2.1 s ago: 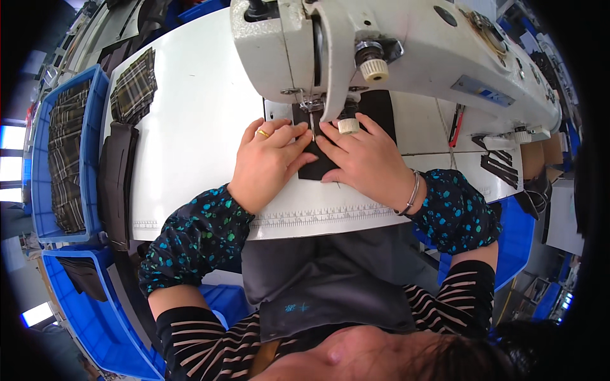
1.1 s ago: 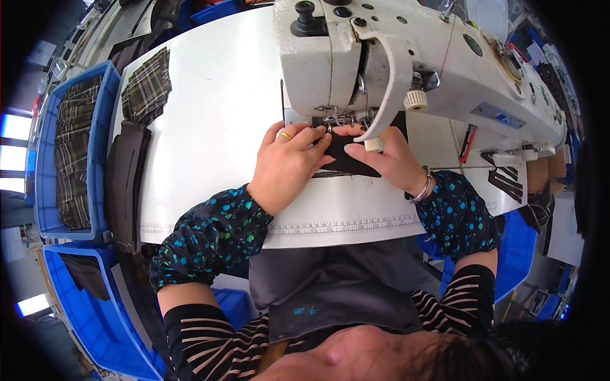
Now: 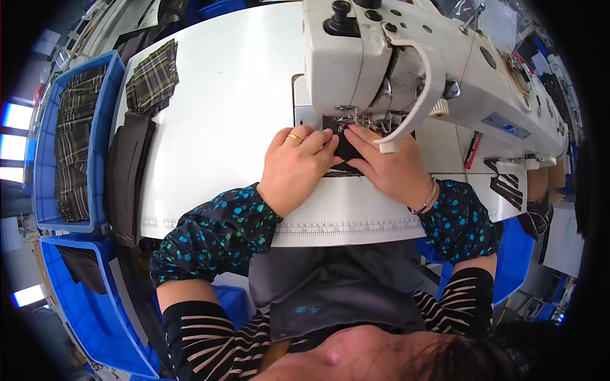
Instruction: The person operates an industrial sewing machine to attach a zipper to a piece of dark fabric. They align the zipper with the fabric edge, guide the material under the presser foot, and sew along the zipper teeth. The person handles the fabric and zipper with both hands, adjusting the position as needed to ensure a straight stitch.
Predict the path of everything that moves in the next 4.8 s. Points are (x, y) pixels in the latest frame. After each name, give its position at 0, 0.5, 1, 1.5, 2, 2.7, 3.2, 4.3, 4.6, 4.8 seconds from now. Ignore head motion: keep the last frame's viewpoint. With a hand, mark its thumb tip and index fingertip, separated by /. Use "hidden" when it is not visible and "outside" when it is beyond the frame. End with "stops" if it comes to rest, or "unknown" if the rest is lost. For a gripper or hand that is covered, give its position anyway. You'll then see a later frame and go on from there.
dark fabric panel with zipper: (355, 149) (351, 148) (352, 144) (354, 144) (374, 147) (367, 147) (360, 137) (384, 155) (379, 161) (375, 165)
sewing machine handwheel: hidden hidden hidden hidden hidden (568, 154) (557, 140) hidden hidden hidden
left hand: (334, 161)/(333, 139) (334, 161)/(330, 141) (334, 156)/(330, 134) (337, 154)/(335, 132) (344, 157)/(343, 133) (341, 153)/(340, 130) (334, 149)/(333, 130) (334, 163)/(332, 136) (332, 173)/(326, 138) (331, 175)/(322, 136)

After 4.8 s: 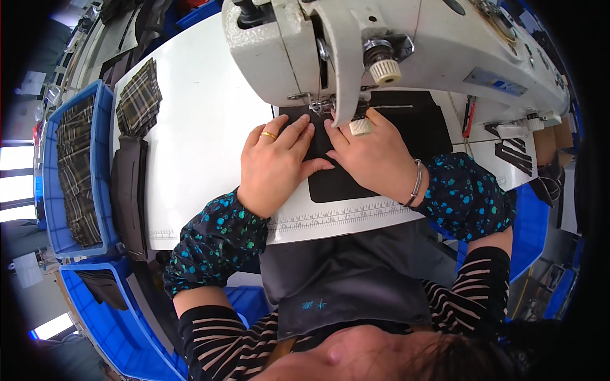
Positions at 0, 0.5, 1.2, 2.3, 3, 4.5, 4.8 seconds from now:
dark fabric panel with zipper: (367, 148) (366, 149) (367, 146) (367, 141) (368, 145) (364, 201) (366, 205)
left hand: (322, 164)/(307, 126) (328, 167)/(309, 126) (327, 164)/(310, 123) (327, 157)/(314, 120) (326, 157)/(312, 120) (329, 234)/(321, 198) (329, 236)/(321, 201)
right hand: (336, 151)/(339, 136) (341, 137)/(339, 127) (346, 137)/(346, 130) (340, 132)/(342, 126) (365, 87)/(364, 77) unknown

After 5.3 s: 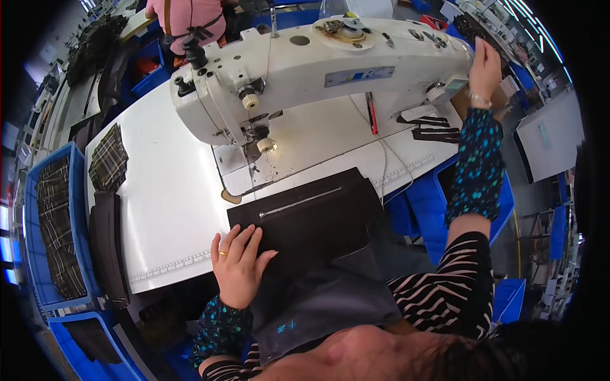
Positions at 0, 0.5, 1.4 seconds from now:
red thread snips: (372, 113) (383, 115) (280, 194)
left hand: (274, 250)/(260, 226) (276, 207)/(262, 213) (278, 214)/(267, 220)
right hand: (481, 49)/(480, 47) (379, 128)/(389, 137) (284, 199)/(292, 188)

